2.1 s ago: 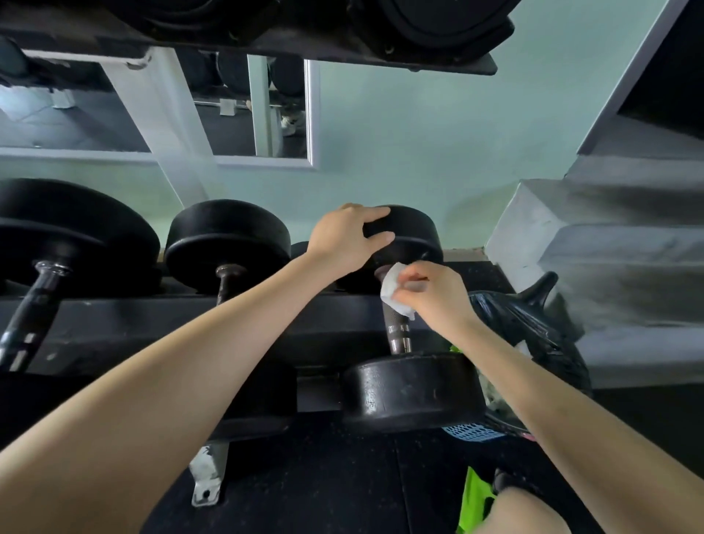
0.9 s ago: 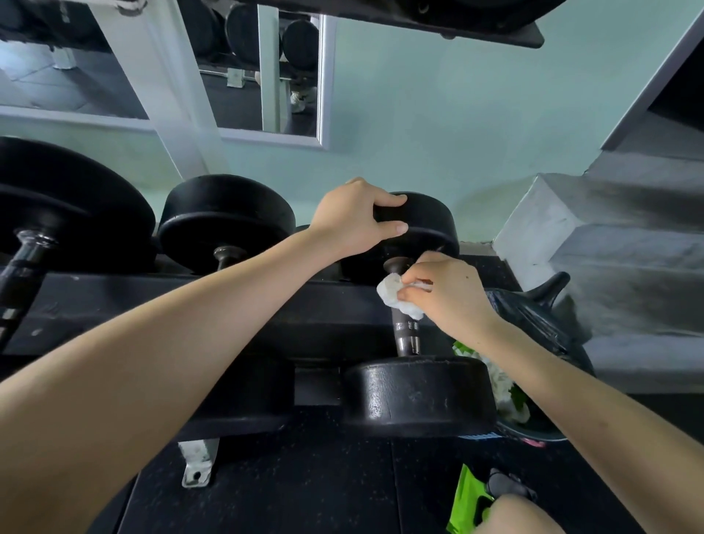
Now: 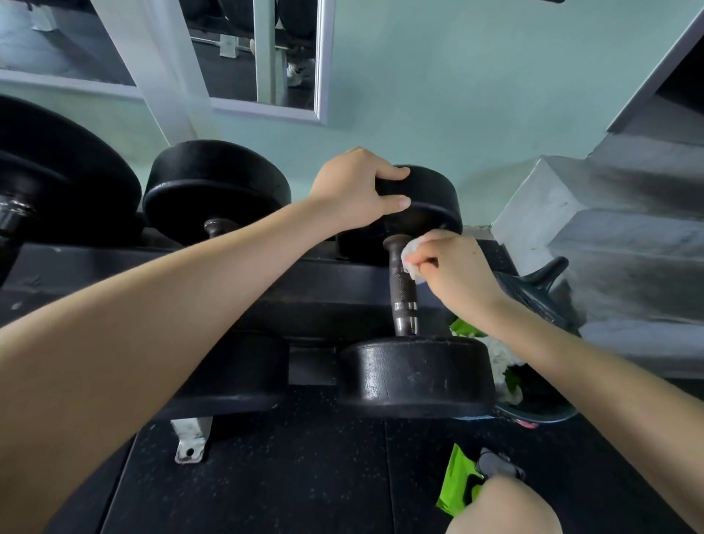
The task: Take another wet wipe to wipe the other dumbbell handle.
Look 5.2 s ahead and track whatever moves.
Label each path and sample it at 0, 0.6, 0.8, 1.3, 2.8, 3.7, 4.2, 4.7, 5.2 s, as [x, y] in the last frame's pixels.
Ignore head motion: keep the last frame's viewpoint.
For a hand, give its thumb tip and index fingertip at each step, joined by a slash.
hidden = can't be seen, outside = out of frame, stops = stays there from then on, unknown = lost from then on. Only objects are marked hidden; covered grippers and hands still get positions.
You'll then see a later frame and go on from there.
white wet wipe: [411, 260] [395, 286] [385, 266] [387, 305] [401, 275] [394, 276] [395, 253] [393, 250] [412, 283]
left hand: [407, 194]/[407, 163] [407, 194]/[408, 164] [407, 193]/[408, 162] [408, 193]/[408, 163] [415, 221]/[419, 155] [393, 214]/[401, 160] [393, 213]/[400, 166] stops
right hand: [426, 262]/[416, 276] [408, 287]/[394, 295] [392, 271]/[381, 278] [400, 305]/[380, 309] [396, 276]/[390, 285] [386, 274]/[393, 288] [411, 257]/[401, 257] [407, 245]/[402, 264] [424, 286]/[412, 288]

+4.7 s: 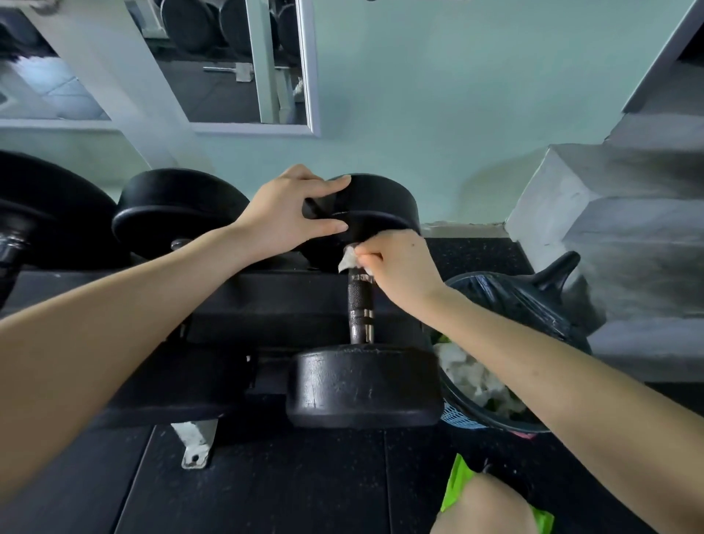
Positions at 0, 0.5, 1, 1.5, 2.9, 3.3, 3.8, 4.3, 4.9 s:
white wet wipe: [350, 259] [369, 291] [368, 270] [379, 330] [354, 333] [336, 287] [65, 277] outside outside
left hand: [344, 223]/[348, 176] [344, 223]/[349, 176] [344, 223]/[348, 175] [345, 222]/[349, 174] [337, 217]/[349, 174] [315, 207]/[328, 185] [40, 308]/[65, 278] outside outside
right hand: [363, 253]/[361, 272] [383, 293]/[369, 296] [362, 264]/[366, 273] [382, 333]/[378, 334] [345, 320]/[344, 341] [341, 249]/[327, 261] [68, 247]/[38, 249] outside outside/[9, 265]

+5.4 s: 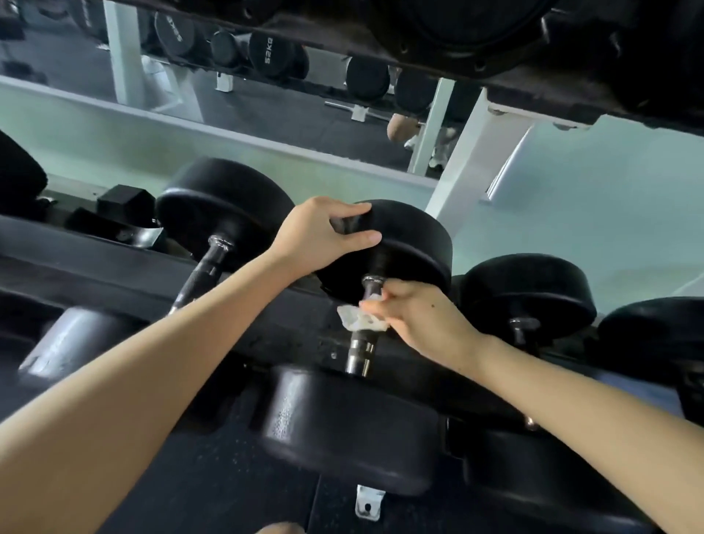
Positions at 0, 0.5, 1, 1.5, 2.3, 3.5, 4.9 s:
white wet wipe: [361, 317] [365, 308] [360, 296] [359, 304] [342, 356] [355, 315] [376, 343]
right hand: [389, 323]/[369, 324] [361, 316]/[370, 332] [365, 296]/[361, 297] [391, 295]/[363, 303] [350, 355]/[338, 345] [380, 324]/[353, 315] [384, 344]/[373, 343]

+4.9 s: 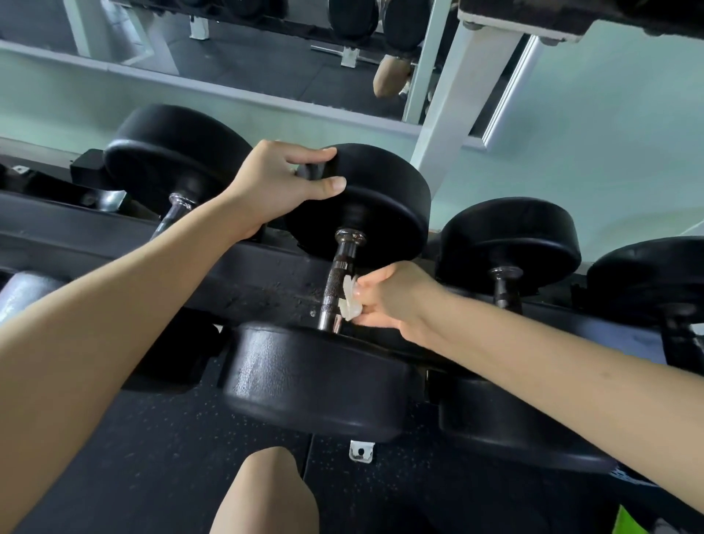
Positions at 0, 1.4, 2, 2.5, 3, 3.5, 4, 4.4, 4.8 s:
white wet wipe: [350, 298] [330, 262] [329, 312] [325, 312] [324, 288] [323, 284] [317, 296] [378, 250] [349, 272]
left hand: [347, 181]/[338, 147] [347, 181]/[338, 149] [348, 180]/[337, 151] [351, 181]/[341, 151] [347, 184]/[341, 152] [345, 185]/[337, 153] [338, 187]/[334, 156] [260, 188]/[265, 185] [346, 141]/[307, 159]
right hand: [358, 299]/[347, 298] [363, 276]/[340, 280] [338, 299]/[317, 317] [365, 294]/[319, 315] [342, 283]/[338, 296] [336, 284]/[322, 295] [342, 296]/[346, 314] [381, 235]/[367, 250] [331, 275]/[333, 273]

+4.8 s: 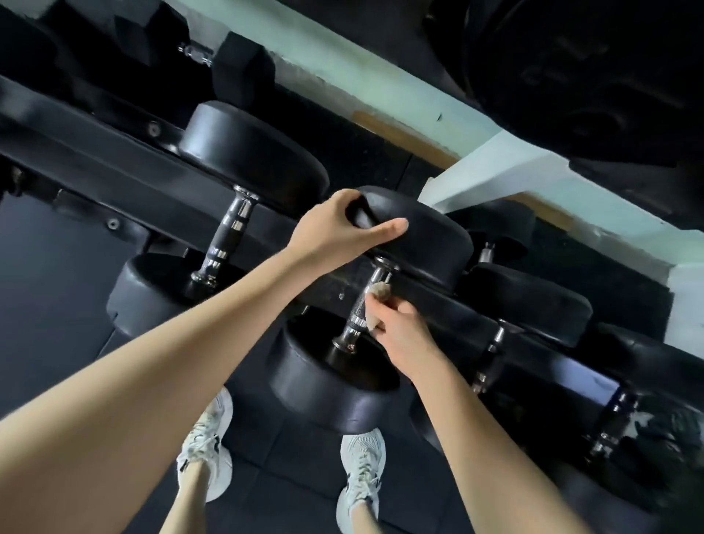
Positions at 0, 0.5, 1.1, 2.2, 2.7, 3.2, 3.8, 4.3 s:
white wet wipe: [376, 302] [375, 291] [372, 290] [367, 323] [289, 297] [230, 245] [226, 234] [220, 228]
left hand: [404, 220]/[366, 194] [417, 214]/[368, 183] [406, 211]/[365, 187] [360, 208]/[354, 197] [137, 219]/[152, 208] [141, 227]/[152, 223] [144, 249]/[149, 247] [159, 262]/[155, 246]
right hand: [361, 298]/[362, 300] [352, 288]/[359, 288] [355, 287]/[362, 287] [359, 327]/[354, 341] [297, 283]/[280, 281] [233, 256]/[225, 238] [232, 223]/[253, 220] [222, 230]/[231, 226]

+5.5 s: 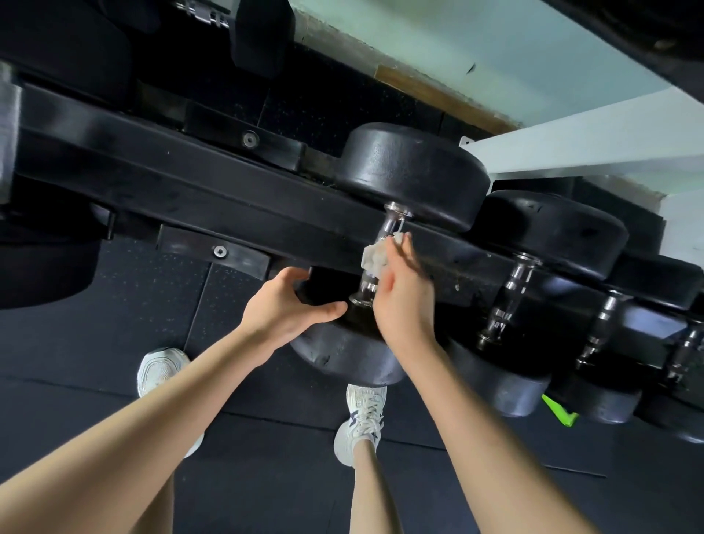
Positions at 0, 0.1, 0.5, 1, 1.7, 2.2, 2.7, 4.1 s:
white wet wipe: [377, 257] [378, 252] [369, 248] [363, 257] [378, 253] [358, 274] [377, 267] [376, 249]
right hand: [392, 268]/[388, 239] [370, 264]/[380, 242] [383, 258]/[373, 253] [380, 260]/[367, 258] [386, 253]/[376, 241] [375, 298]/[363, 289] [393, 242]/[394, 234] [377, 231]/[382, 250]

